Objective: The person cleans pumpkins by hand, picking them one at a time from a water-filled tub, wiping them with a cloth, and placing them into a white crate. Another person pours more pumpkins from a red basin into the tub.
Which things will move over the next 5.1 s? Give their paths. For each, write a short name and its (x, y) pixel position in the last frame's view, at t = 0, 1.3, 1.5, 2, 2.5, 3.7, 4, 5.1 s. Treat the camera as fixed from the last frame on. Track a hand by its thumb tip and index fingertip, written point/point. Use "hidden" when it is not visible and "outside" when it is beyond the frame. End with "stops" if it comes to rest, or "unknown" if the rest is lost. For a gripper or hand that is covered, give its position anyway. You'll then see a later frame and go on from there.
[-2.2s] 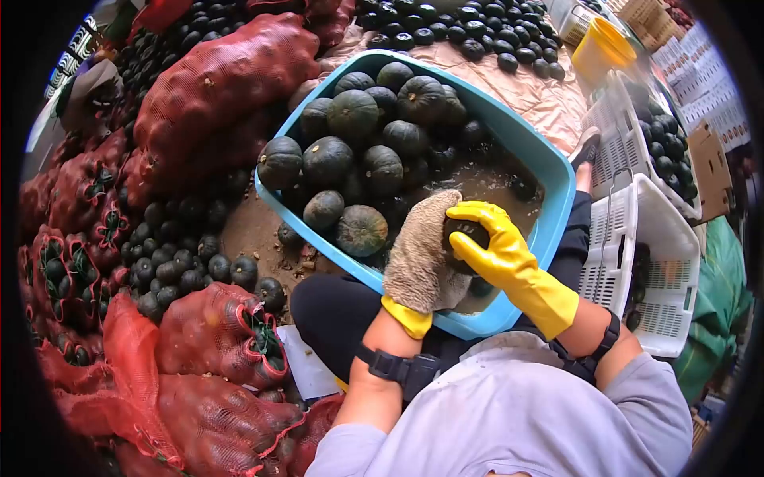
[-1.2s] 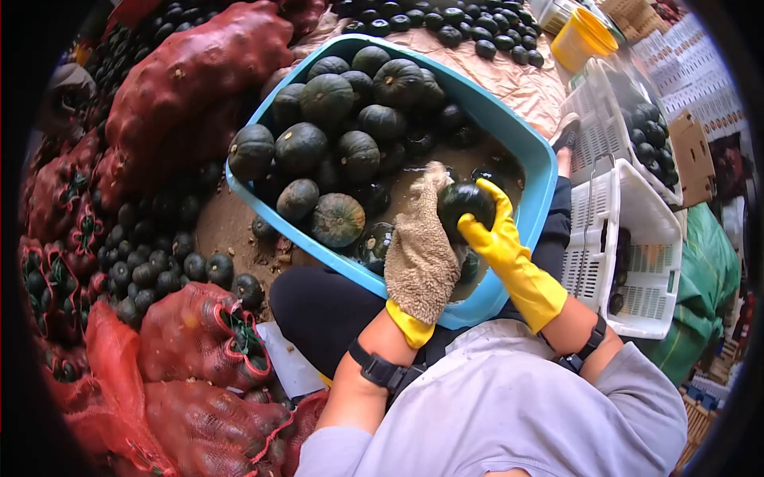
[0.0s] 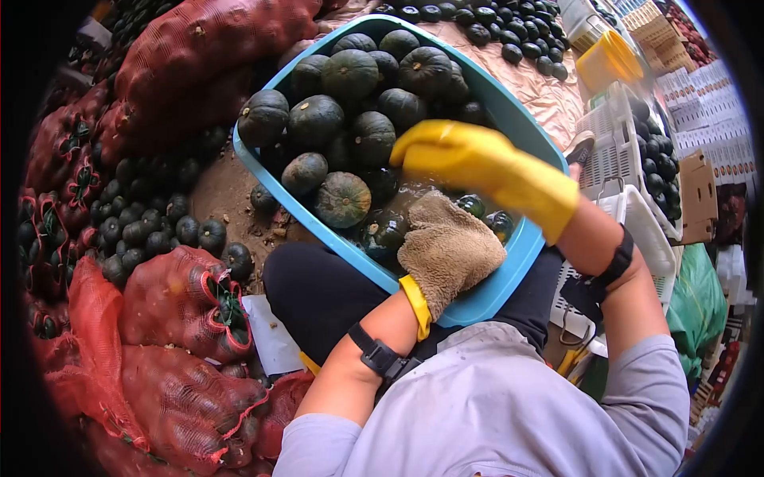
beige wiping cloth: (449, 248) (426, 231) (431, 228) (448, 245) (433, 250) (422, 241) (426, 233) (411, 228)
dark green pumpkin: hidden (450, 164) (451, 199) (464, 201) (460, 199) (460, 216) (566, 217) hidden
left hand: (488, 242)/(481, 236) (482, 220)/(446, 166) (492, 213)/(481, 167) (506, 225)/(481, 168) (488, 226)/(478, 178) (474, 212)/(468, 196) (469, 214)/(467, 205) (440, 195)/(430, 184)
right hand: (413, 182)/(395, 162) (438, 172)/(446, 150) (433, 198)/(447, 164) (449, 202)/(454, 171) (467, 185)/(467, 159) (465, 212)/(459, 193) (582, 223)/(572, 201) (445, 187)/(491, 124)

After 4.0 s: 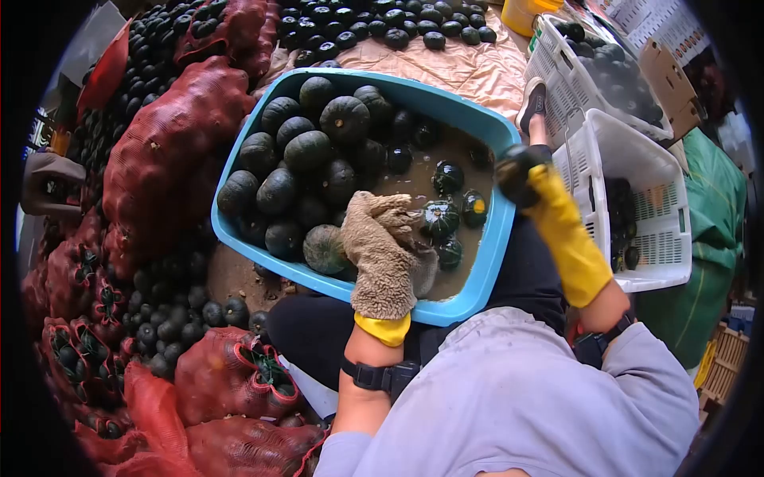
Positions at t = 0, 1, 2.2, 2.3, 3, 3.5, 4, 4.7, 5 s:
beige wiping cloth: (383, 250) (383, 248) (386, 251) (382, 251) (369, 258) (385, 264) (374, 270) (381, 263) (370, 274)
dark green pumpkin: hidden (401, 164) (393, 188) (395, 189) (400, 232) (406, 214) (400, 227) (406, 217) (403, 158)
left hand: (413, 218)/(412, 210) (397, 209)/(385, 203) (390, 205)/(380, 200) (391, 201)/(381, 197) (431, 233)/(398, 178) (426, 235)/(387, 194) (423, 245)/(392, 202) (425, 218)/(398, 187) (429, 257)/(368, 213)
right hand: (536, 175)/(523, 157) (392, 202)/(407, 127) (387, 202)/(387, 167) (389, 206)/(385, 175) (398, 226)/(390, 185) (409, 202)/(412, 169) (403, 241)/(397, 192) (402, 232)/(408, 193) (410, 173)/(397, 156)

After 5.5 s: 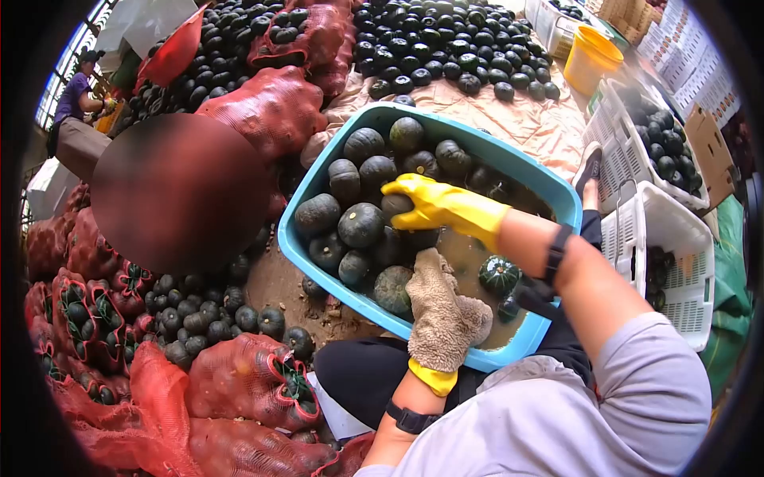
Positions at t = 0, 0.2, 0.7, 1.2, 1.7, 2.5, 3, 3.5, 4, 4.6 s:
beige wiping cloth: (443, 312) (450, 304) (453, 280) (461, 308) (453, 291) (459, 300) (440, 300) (433, 304) (446, 300) (446, 283)
dark green pumpkin: (398, 207) (472, 249) (479, 250) (486, 250) (493, 251) (473, 263) (469, 278) (467, 272) (476, 266) hidden
left hand: (476, 293)/(453, 259) (475, 295)/(460, 261) (463, 262)/(456, 260) (477, 304)/(472, 290) (485, 268)/(484, 248) (505, 283)/(495, 235) (487, 283)/(466, 246) (480, 274)/(467, 249) (481, 279)/(471, 250) (461, 276)/(452, 256)
right hand: (399, 227)/(386, 193) (470, 269)/(455, 231) (470, 250)/(456, 224) (495, 290)/(481, 261) (488, 248)/(478, 231) (454, 268)/(451, 236) (467, 288)/(460, 245) (476, 269)/(467, 244) (471, 283)/(469, 246) (529, 206)/(525, 186)

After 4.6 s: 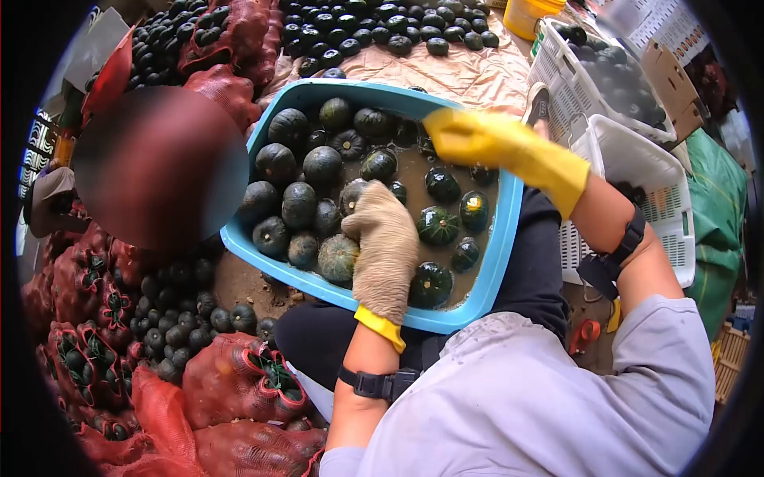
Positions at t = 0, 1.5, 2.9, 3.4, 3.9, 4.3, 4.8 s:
beige wiping cloth: (384, 248) (401, 264) (371, 267) (376, 267) (384, 266) (375, 259) (400, 256)
dark green pumpkin: hidden (414, 198) (412, 243) (404, 228) (417, 236) (335, 17) hidden
left hand: (399, 238)/(387, 219) (424, 226)/(427, 199) (415, 244)/(390, 214) (408, 237)/(384, 207) (415, 235)/(397, 217) (367, 225)/(377, 217) (423, 228)/(419, 225)
right hand: (452, 154)/(448, 134) (396, 211)/(408, 178) (413, 253)/(400, 210) (406, 237)/(402, 205) (414, 257)/(423, 210) (410, 75)/(396, 78) (423, 200)/(420, 179)

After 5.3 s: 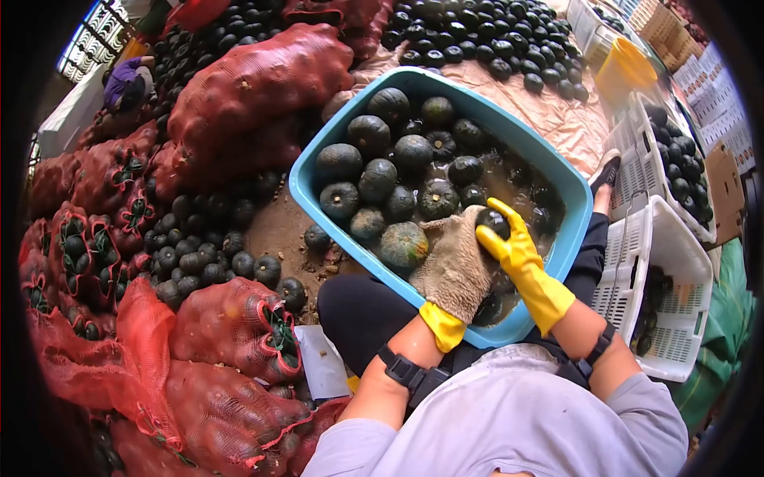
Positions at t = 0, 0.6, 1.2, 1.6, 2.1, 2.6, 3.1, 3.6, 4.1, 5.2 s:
beige wiping cloth: (454, 262) (446, 256) (441, 262) (444, 265) (446, 268) (441, 260) (443, 259) (435, 259) (438, 263) (471, 271)
dark green pumpkin: (492, 227) (487, 242) (486, 260) (488, 259) (486, 243) hidden hidden hidden hidden hidden
dark green pumpkin: hidden hidden hidden hidden hidden hidden (495, 235) (468, 264) (472, 249) (490, 242)
left hand: (503, 246)/(487, 218) (497, 262)/(487, 207) (485, 251)/(480, 220) (486, 253)/(482, 221) (485, 252)/(474, 222) (466, 245)/(466, 228) (472, 237)/(465, 223) (486, 242)/(480, 212) (479, 251)/(477, 220) (515, 259)/(505, 224)
right hand: (480, 236)/(491, 205) (478, 239)/(481, 207) (487, 267)/(481, 223) (488, 259)/(487, 224) (487, 253)/(494, 218) (511, 151)/(502, 132) (484, 252)/(481, 224) (460, 259)/(466, 221) (463, 241)/(461, 219) (475, 253)/(491, 214)

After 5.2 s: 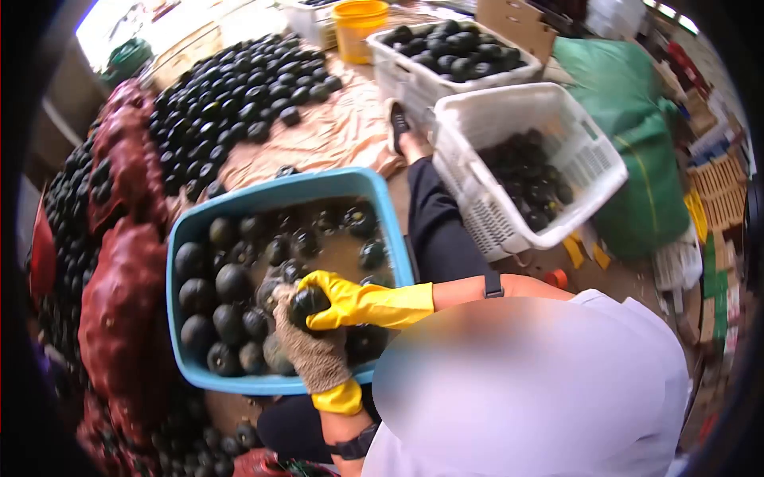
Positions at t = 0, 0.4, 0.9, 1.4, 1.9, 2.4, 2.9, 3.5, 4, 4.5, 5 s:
beige wiping cloth: (310, 346) (304, 345) (310, 338) (315, 350) (305, 349) (294, 351) (305, 354) (305, 351) (313, 337) (332, 340) (301, 341)
dark green pumpkin: (309, 308) (507, 110) hidden hidden hidden hidden hidden hidden hidden hidden hidden
dark green pumpkin: hidden hidden hidden (303, 307) (301, 312) (310, 325) (289, 316) (441, 142) hidden hidden hidden
left hand: (335, 303)/(300, 290) (326, 312)/(299, 305) (333, 320)/(308, 302) (339, 304)/(305, 285) (334, 313)/(296, 291) (327, 320)/(283, 307) (316, 308)/(277, 303) (329, 321)/(297, 313) (314, 312)/(306, 298) (354, 305)/(311, 287) (332, 306)/(297, 286)
right hand: (312, 323)/(298, 283) (403, 161)/(405, 143) (369, 316)/(353, 299) (294, 320)/(290, 299) (292, 312)/(283, 294) (304, 329)/(290, 303) (290, 306)/(282, 280) (430, 142)/(391, 149) (339, 295)/(333, 274) (304, 303)/(304, 275) (302, 309)/(295, 290)

